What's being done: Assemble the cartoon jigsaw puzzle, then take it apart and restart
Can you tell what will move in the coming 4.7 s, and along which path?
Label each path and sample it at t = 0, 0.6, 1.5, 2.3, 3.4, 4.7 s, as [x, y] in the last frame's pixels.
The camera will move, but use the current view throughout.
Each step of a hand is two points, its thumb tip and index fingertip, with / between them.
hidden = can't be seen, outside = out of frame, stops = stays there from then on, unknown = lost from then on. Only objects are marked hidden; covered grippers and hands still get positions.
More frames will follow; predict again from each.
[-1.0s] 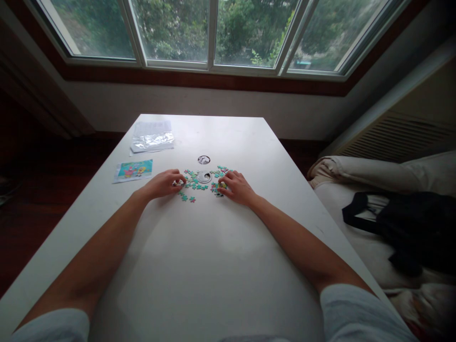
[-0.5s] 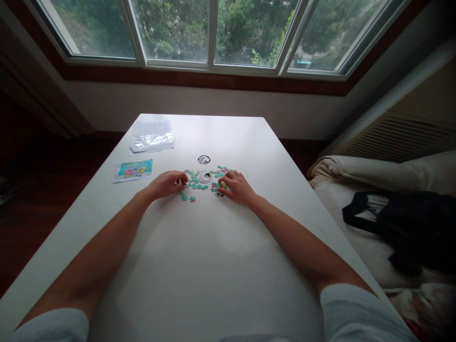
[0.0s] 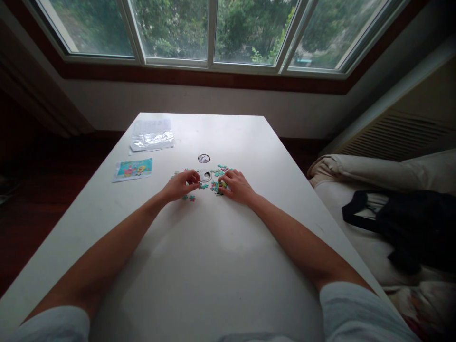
pink and teal puzzle piece: [199, 183] [214, 187] [213, 189] [215, 190] hidden [213, 192]
left hand: [200, 186]/[199, 183] [213, 189]/[214, 188] [211, 189]/[213, 190] [214, 192]/[215, 191] [214, 192]/[208, 197] [176, 178]/[173, 179]

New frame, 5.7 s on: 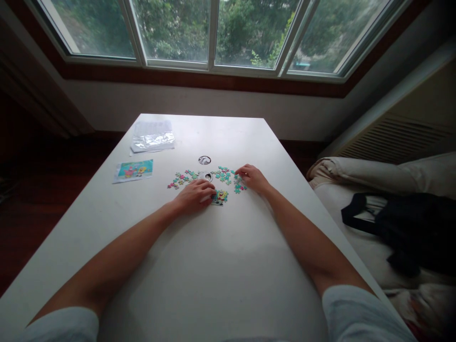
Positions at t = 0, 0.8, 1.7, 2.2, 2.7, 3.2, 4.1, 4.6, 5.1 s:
teal puzzle piece: [237, 178] [234, 181] [233, 184] [221, 186] [221, 187] [222, 189] hidden hidden hidden
left hand: [211, 200]/[217, 196] [212, 200]/[218, 198] [216, 215]/[229, 206] [218, 221]/[232, 207] [218, 219]/[232, 208] [218, 218]/[231, 208] [179, 178]/[175, 178] stops
right hand: [242, 175]/[235, 175] [235, 184]/[234, 182] [235, 185]/[234, 183] [224, 187]/[222, 186] [224, 189]/[222, 188] [223, 188]/[223, 191] [234, 178]/[232, 180] stops

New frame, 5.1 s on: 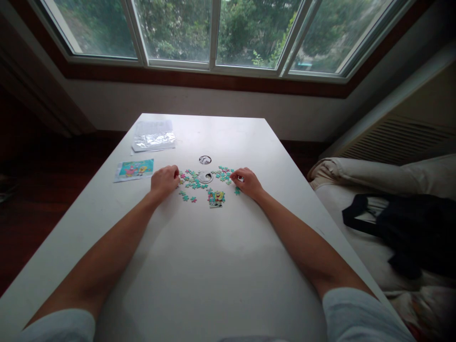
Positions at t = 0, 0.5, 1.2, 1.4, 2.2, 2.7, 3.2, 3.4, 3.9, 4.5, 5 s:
teal patterned puzzle piece: [178, 178] [201, 179] [212, 186] [213, 187] hidden hidden hidden hidden hidden hidden hidden
teal puzzle piece: hidden hidden hidden hidden [220, 182] [221, 183] [218, 188] [216, 189] stops
left hand: [177, 177]/[177, 176] [202, 179]/[200, 178] [213, 187]/[209, 186] [212, 188]/[209, 188] [216, 206]/[223, 205] [214, 203]/[219, 204] [210, 200]/[214, 202] stops
right hand: [233, 179]/[231, 180] [220, 184]/[219, 186] [212, 189]/[215, 191] [215, 187]/[217, 188] [223, 181]/[216, 180] [223, 184]/[221, 182] [221, 188]/[221, 187] [220, 189]/[220, 189] stops

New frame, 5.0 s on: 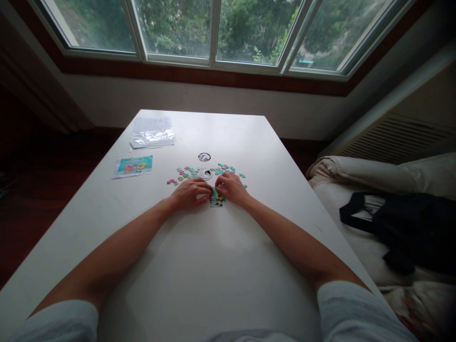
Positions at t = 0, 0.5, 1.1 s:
right hand: [217, 187]/[217, 188] [228, 175]/[225, 176] [241, 172]/[238, 173]

